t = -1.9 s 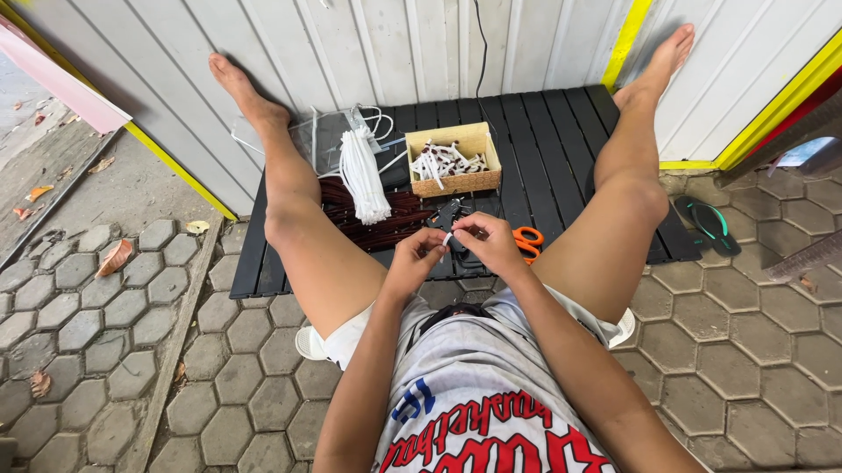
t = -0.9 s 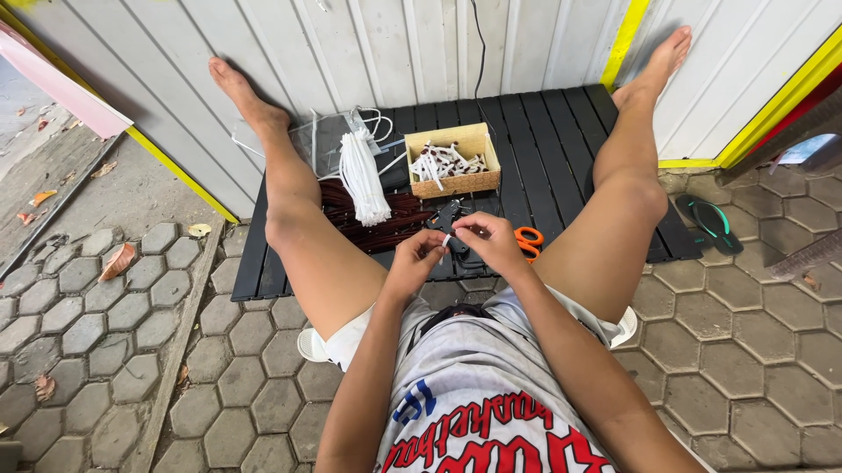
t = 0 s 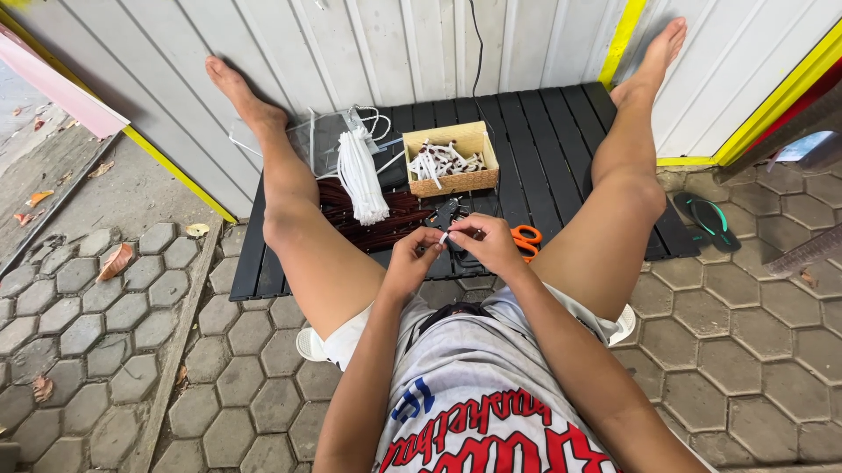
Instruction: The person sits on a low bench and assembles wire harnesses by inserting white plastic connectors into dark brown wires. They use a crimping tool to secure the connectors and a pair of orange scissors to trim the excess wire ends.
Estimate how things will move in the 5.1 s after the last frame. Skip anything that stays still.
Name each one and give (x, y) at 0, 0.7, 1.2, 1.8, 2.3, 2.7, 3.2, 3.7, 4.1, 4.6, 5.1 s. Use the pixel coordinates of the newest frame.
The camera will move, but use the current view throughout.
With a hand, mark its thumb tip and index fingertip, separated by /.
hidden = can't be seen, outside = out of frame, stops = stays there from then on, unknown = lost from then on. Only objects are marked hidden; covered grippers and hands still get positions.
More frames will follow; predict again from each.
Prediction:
short white pipe cleaner with brown tip: (443, 238) (443, 237) (437, 238) (428, 231) (437, 236) (436, 231) (421, 157) hidden hidden hidden hidden
left hand: (440, 245)/(446, 237) (440, 242)/(446, 236) (432, 244)/(437, 237) (424, 234)/(429, 230) (433, 240)/(438, 235) (434, 239)/(438, 231) (420, 162)/(416, 153) (441, 235)/(437, 227) (426, 232)/(432, 231) (437, 289)/(439, 288) (411, 241)/(412, 227)
right hand: (448, 234)/(447, 228) (444, 243)/(443, 224) (451, 241)/(438, 221) (437, 275)/(431, 273) (450, 236)/(447, 227) (457, 230)/(468, 248) (466, 230)/(466, 237) (454, 233)/(442, 225) (449, 245)/(441, 233) (527, 191)/(518, 207) (471, 233)/(472, 217)

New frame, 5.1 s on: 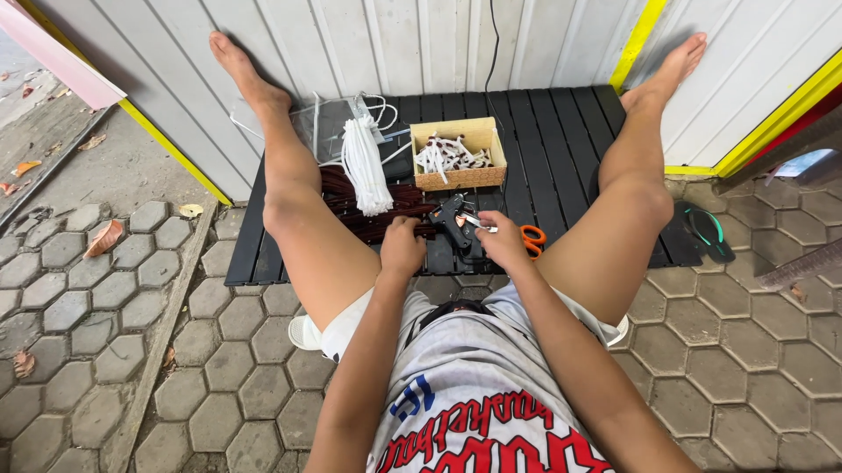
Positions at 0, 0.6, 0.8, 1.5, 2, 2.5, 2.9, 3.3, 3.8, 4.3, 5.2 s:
left hand: (416, 237)/(418, 223) (387, 230)/(394, 221) (394, 233)/(399, 225) (395, 236)/(397, 226) (397, 229)/(400, 227) (405, 236)/(406, 235) (406, 238)/(407, 236) (410, 217)/(410, 214) (457, 244)/(454, 230) (418, 211)/(417, 208) (397, 218)/(396, 216)
right hand: (477, 232)/(478, 216) (496, 237)/(496, 228) (493, 236)/(493, 230) (488, 239)/(490, 233) (485, 238)/(489, 231) (487, 235)/(491, 226) (482, 236)/(486, 228) (470, 229)/(469, 224) (452, 244)/(452, 239) (475, 236)/(474, 243) (470, 241)/(471, 245)

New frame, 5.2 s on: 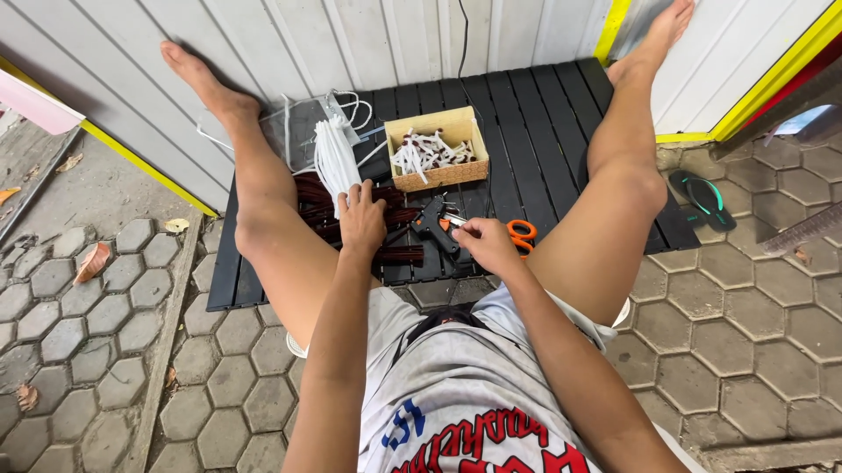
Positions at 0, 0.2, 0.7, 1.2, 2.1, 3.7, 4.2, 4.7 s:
short dark brown pipe cleaner piece: hidden hidden hidden hidden (408, 204) (428, 233) (483, 208) (481, 201)
left hand: (380, 216)/(379, 214) (378, 219)/(380, 216) (376, 192)/(376, 191) (404, 202)/(404, 200) (406, 201)/(405, 199) (418, 226)/(421, 225) (87, 374)/(111, 351) (128, 393)/(129, 383)
right hand: (455, 235)/(456, 239) (455, 236)/(455, 239) (455, 237)/(456, 241) (455, 237)/(455, 241) (455, 227)/(456, 227) (444, 234)/(441, 229) (488, 201)/(486, 199) (477, 199)/(477, 196)

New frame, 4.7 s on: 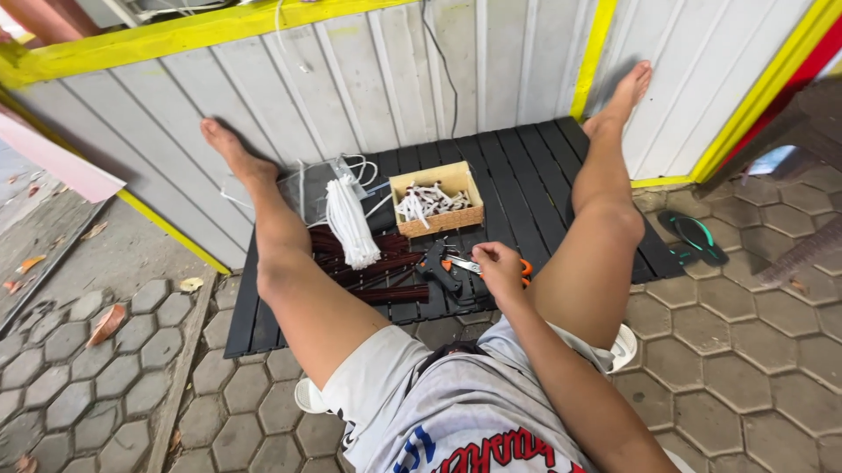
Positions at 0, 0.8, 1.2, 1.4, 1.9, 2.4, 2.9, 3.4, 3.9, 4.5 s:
short dark brown pipe cleaner piece: (479, 251) (436, 278) (429, 286) stops
left hand: (149, 447)/(150, 438) (441, 287)/(436, 278) (432, 288)/(430, 286) (427, 289)/(427, 290) (424, 289)/(424, 289) (426, 292)/(426, 290) (433, 294)/(433, 292) (427, 293)/(431, 296) (425, 293)/(429, 298) (419, 290)/(424, 289)
right hand: (475, 249)/(475, 246) (440, 276)/(437, 272) (432, 283)/(430, 280) (432, 283)/(430, 281) (433, 286)/(431, 281) (433, 290)/(430, 287) (434, 291)/(432, 290) (433, 293)/(431, 289) (434, 291)/(432, 291) (440, 279)/(438, 276)

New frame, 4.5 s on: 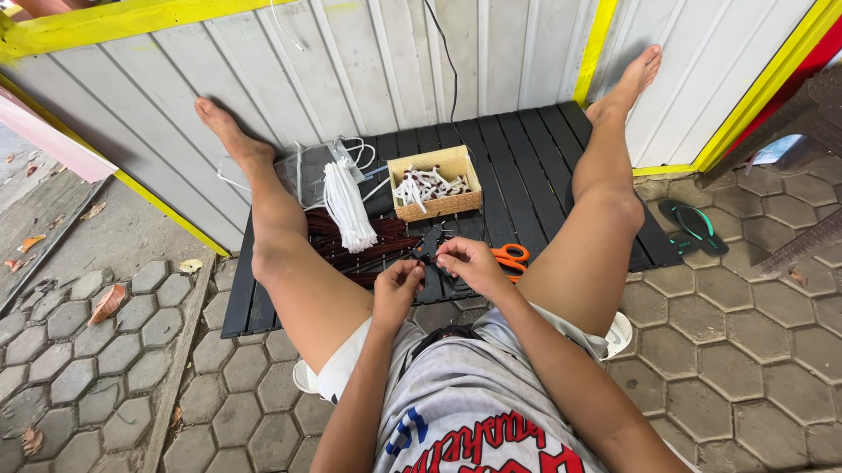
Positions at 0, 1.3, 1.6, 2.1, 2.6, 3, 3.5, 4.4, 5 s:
short dark brown pipe cleaner piece: (425, 263) (424, 267) (425, 268) (429, 271) (426, 279) (432, 287) (432, 278) (425, 271) (428, 272)
left hand: (418, 268)/(423, 267) (416, 269)/(425, 278) (422, 269)/(428, 275) (426, 275)/(430, 278) (421, 274)/(426, 280) (429, 282)/(433, 287) (430, 282)/(431, 280) (418, 271)/(425, 275) (429, 275)/(432, 274)
right hand: (439, 257)/(437, 254) (432, 271)/(430, 267) (432, 272)/(429, 269) (434, 275)/(431, 272) (437, 311)/(439, 312) (435, 292)/(434, 294) (435, 281)/(435, 275) stops

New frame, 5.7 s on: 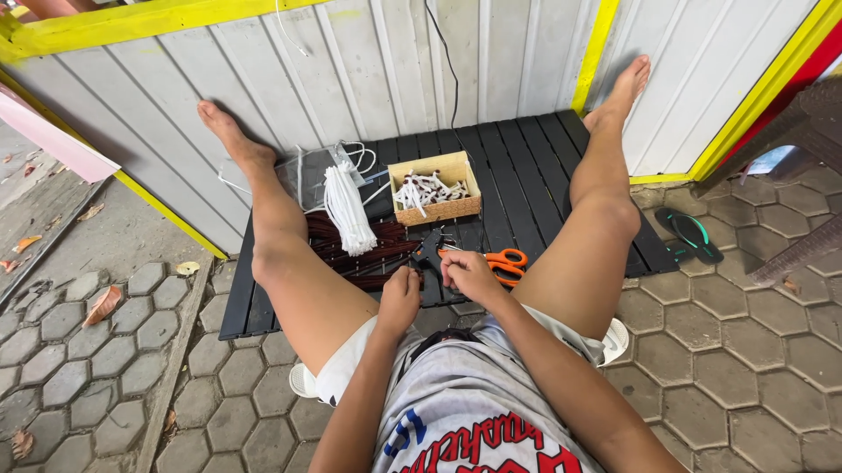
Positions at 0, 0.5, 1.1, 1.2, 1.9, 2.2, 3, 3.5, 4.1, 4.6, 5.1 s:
left hand: (413, 272)/(421, 282) (419, 272)/(427, 278) (414, 267)/(420, 267) (416, 267)/(423, 267) (429, 276)/(431, 279) (425, 277)/(427, 279) (413, 268)/(417, 274) (419, 269)/(423, 279) stops
right hand: (449, 272)/(439, 281) (434, 279)/(434, 281) (433, 266)/(434, 282) (432, 267)/(434, 283) (433, 279)/(436, 286) (432, 279)/(435, 286) (443, 273)/(435, 272) (428, 273)/(422, 260) (429, 269)/(426, 268) stops

